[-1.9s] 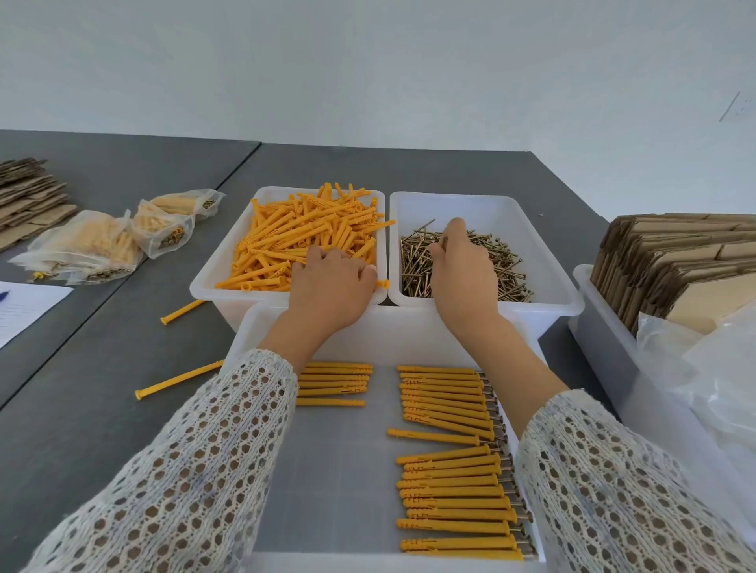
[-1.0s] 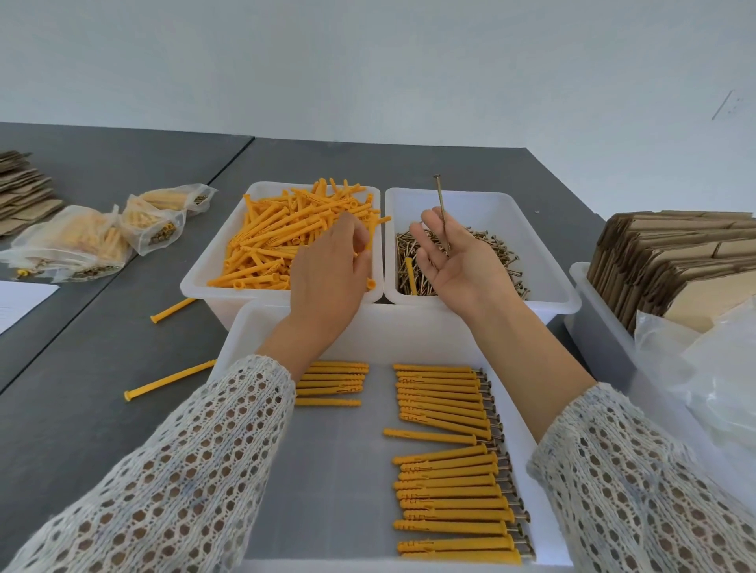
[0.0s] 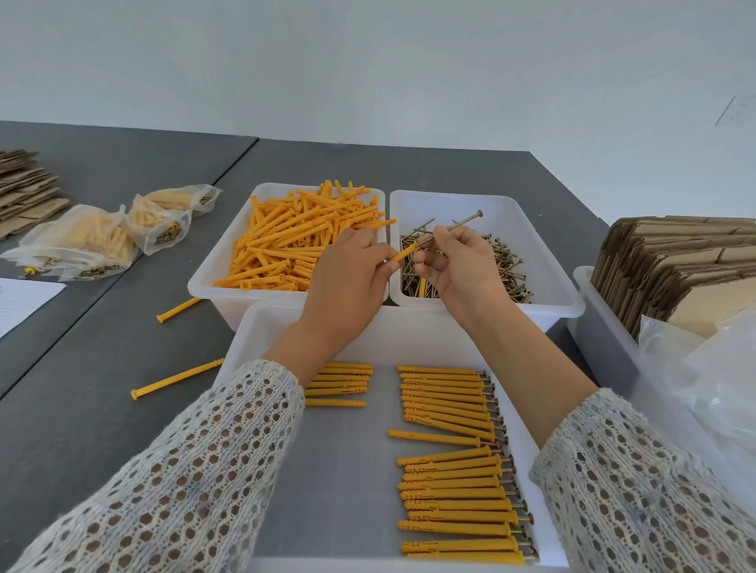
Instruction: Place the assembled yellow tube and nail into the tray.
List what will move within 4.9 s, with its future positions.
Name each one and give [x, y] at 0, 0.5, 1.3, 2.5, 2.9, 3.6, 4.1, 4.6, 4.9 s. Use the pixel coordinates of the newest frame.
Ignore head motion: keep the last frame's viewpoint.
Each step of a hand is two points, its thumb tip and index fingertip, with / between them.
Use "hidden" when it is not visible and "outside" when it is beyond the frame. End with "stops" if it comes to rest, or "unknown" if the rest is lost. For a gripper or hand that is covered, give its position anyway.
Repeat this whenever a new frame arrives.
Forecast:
yellow plastic tube: [403, 254] [402, 249] [383, 224] [295, 412] [292, 411] [323, 407] stops
long metal nail: [452, 228] [432, 226] [392, 197] hidden hidden hidden hidden hidden hidden
left hand: [392, 258]/[391, 261] [392, 252]/[393, 257] [382, 235]/[395, 229] [334, 206]/[359, 211] [337, 204]/[362, 211] [342, 212]/[363, 216] [344, 224]/[364, 224] [350, 223]/[370, 225] [350, 226]/[371, 229]
right hand: [439, 228]/[436, 235] [414, 230]/[411, 237] [377, 249]/[371, 258] [306, 410]/[323, 397] [305, 410]/[329, 398] [306, 340]/[338, 354] [448, 260]/[447, 269] [441, 272]/[450, 288] [437, 271]/[453, 293]

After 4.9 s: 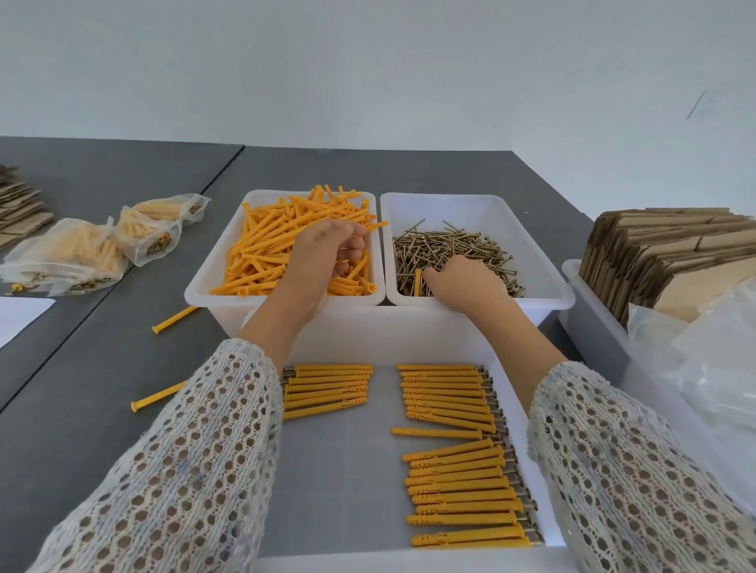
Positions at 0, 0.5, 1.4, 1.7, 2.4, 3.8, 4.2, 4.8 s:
yellow plastic tube: hidden hidden [376, 277] [375, 261] [383, 253] [400, 260] [400, 256] [371, 234]
long metal nail: hidden hidden hidden hidden [451, 229] [445, 237] [416, 248] [378, 203]
left hand: [345, 229]/[366, 231] [357, 253]/[362, 261] [389, 273]/[376, 272] [371, 267]/[378, 263] [386, 253]/[385, 255] [397, 256]/[392, 276] [396, 255]/[395, 271] [370, 215]/[397, 221]
right hand: [431, 270]/[448, 291] [414, 270]/[446, 293] [432, 251]/[448, 265] [433, 252]/[449, 265] [443, 244]/[451, 251] [476, 205]/[457, 218] [433, 219]/[421, 235] [377, 242]/[374, 255]

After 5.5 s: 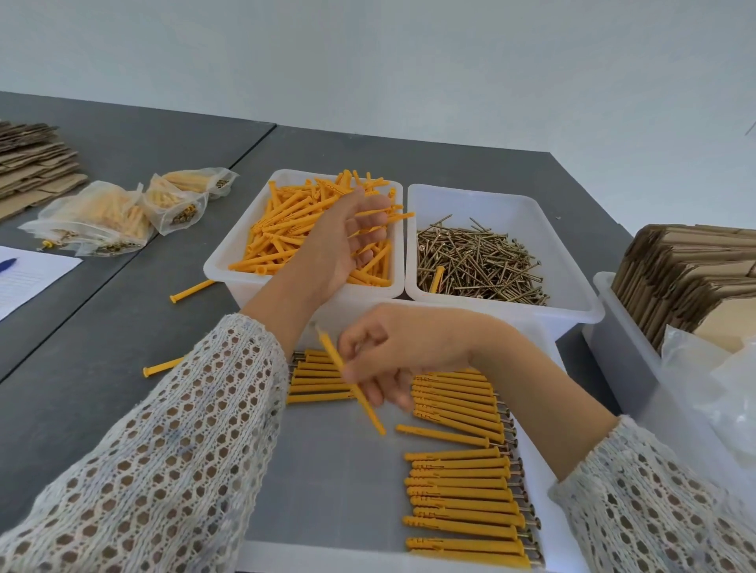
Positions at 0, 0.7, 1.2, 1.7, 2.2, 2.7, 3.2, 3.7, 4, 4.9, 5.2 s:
yellow plastic tube: [351, 380] [316, 418] [305, 409] [340, 407] stops
yellow plastic tube: hidden hidden hidden hidden hidden [381, 219] [402, 231] [406, 250] [406, 252] [416, 237] [422, 230]
long metal nail: hidden hidden hidden hidden hidden hidden [476, 262] [461, 233] [475, 226] [435, 218] [458, 188]
left hand: [366, 190]/[393, 205] [375, 197]/[397, 208] [376, 216]/[396, 223] [370, 241]/[375, 238] [384, 259]/[385, 263] [375, 246]/[390, 238] [391, 252]/[398, 247] [398, 255]/[407, 248] [400, 255]/[408, 252] [410, 245]/[418, 246] [379, 201]/[403, 224]
right hand: [347, 375]/[361, 380] [336, 399]/[337, 406] [319, 394]/[327, 390] [428, 246]/[433, 275] [461, 278]/[473, 273] [474, 291]/[476, 292] [477, 264]/[469, 269] [469, 225]/[457, 227] [498, 203]/[467, 221] [413, 240]/[405, 234] [431, 212]/[419, 234]

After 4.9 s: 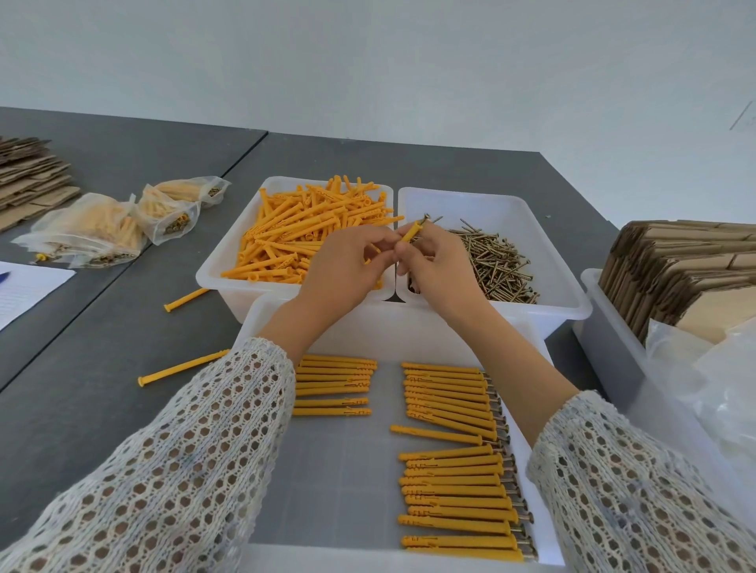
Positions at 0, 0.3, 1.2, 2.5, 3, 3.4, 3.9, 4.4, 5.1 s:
yellow plastic tube: [405, 240] [410, 233] [287, 423] [330, 418] stops
long metal nail: [423, 221] [444, 191] hidden hidden hidden hidden hidden hidden hidden
yellow plastic tube: hidden hidden hidden hidden [384, 248] [397, 248] [407, 239] [396, 246] [417, 251]
left hand: [399, 248]/[407, 249] [367, 206]/[392, 228] [338, 200]/[365, 210] [365, 268]/[364, 276] [380, 243]/[374, 256] [394, 246]/[388, 248] [403, 238]/[398, 245] [384, 240]/[386, 248] [395, 261]/[403, 265]
right hand: [402, 243]/[394, 238] [418, 215]/[407, 237] [298, 407]/[305, 404] [446, 275]/[455, 302] [438, 261]/[456, 302] [439, 222]/[459, 279] [427, 242]/[419, 223] [416, 259]/[414, 251] [426, 259]/[423, 261]

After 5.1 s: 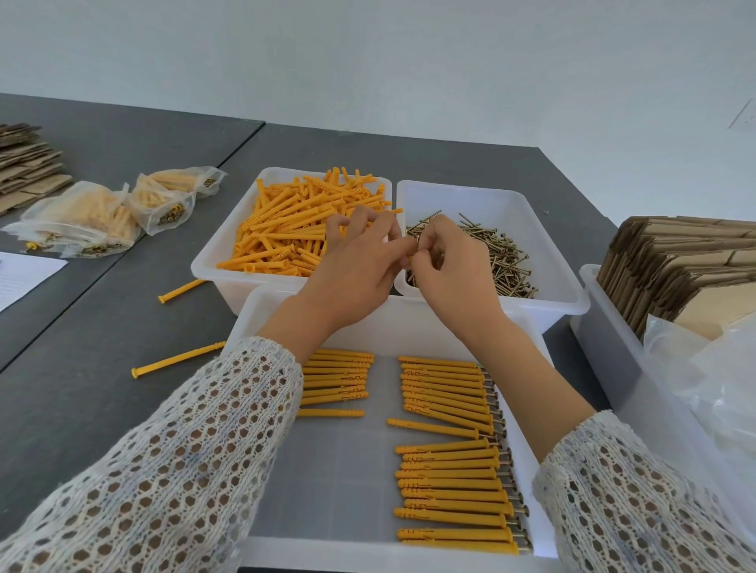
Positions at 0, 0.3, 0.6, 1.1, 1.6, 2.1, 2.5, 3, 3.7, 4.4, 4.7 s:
yellow plastic tube: [416, 245] [425, 247] [391, 241] [332, 337] [297, 421] [285, 426] [330, 424] stops
long metal nail: [423, 232] [437, 240] [402, 197] [325, 280] hidden hidden hidden hidden hidden hidden hidden
yellow plastic tube: hidden hidden hidden hidden hidden hidden hidden hidden [372, 251] [382, 249] [390, 245]
left hand: [394, 253]/[402, 258] [415, 245]/[421, 252] [395, 212]/[418, 216] [360, 188]/[387, 200] [368, 197]/[389, 205] [374, 219]/[395, 224] [362, 227]/[385, 231] [383, 252]/[389, 241] [371, 257]/[356, 254] [367, 254]/[365, 256] [370, 248]/[371, 262]
right hand: [425, 252]/[422, 254] [452, 214]/[446, 223] [406, 229]/[398, 230] [322, 319]/[335, 342] [307, 412]/[315, 404] [278, 415]/[307, 397] [380, 264]/[395, 289] [440, 270]/[451, 298] [451, 281]/[455, 295] [455, 274]/[464, 287] [459, 271]/[465, 286]

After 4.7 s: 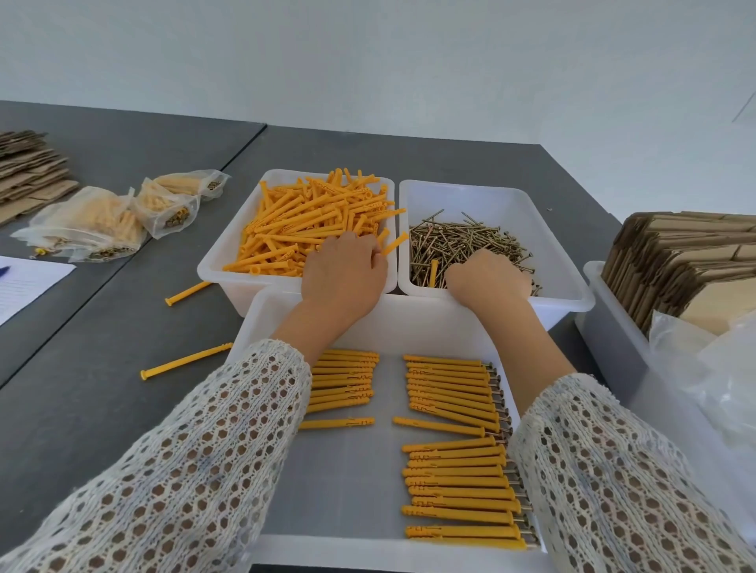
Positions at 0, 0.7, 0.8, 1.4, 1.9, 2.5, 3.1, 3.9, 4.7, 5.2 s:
yellow plastic tube: [393, 245] [389, 233] [389, 231] [393, 231] [397, 233] [409, 239] [412, 245] [410, 239] [369, 221] [413, 251]
long metal nail: hidden hidden hidden [455, 233] [441, 234] [464, 219] [467, 219] [443, 202] [365, 174] [421, 200]
left hand: [374, 248]/[374, 262] [379, 240]/[376, 248] [379, 237]/[378, 244] [382, 240]/[382, 249] [385, 240]/[382, 252] [395, 244]/[396, 247] [402, 247]/[404, 250] [398, 244]/[397, 248] [372, 218]/[378, 228] [421, 252]/[410, 259]
right hand: [463, 270]/[469, 285] [462, 273]/[471, 287] [466, 272]/[471, 287] [458, 228]/[442, 232] [442, 218]/[438, 206] [449, 217]/[427, 223] [447, 217]/[428, 225] [410, 228]/[407, 244] [457, 218]/[428, 228] [414, 215]/[406, 239]

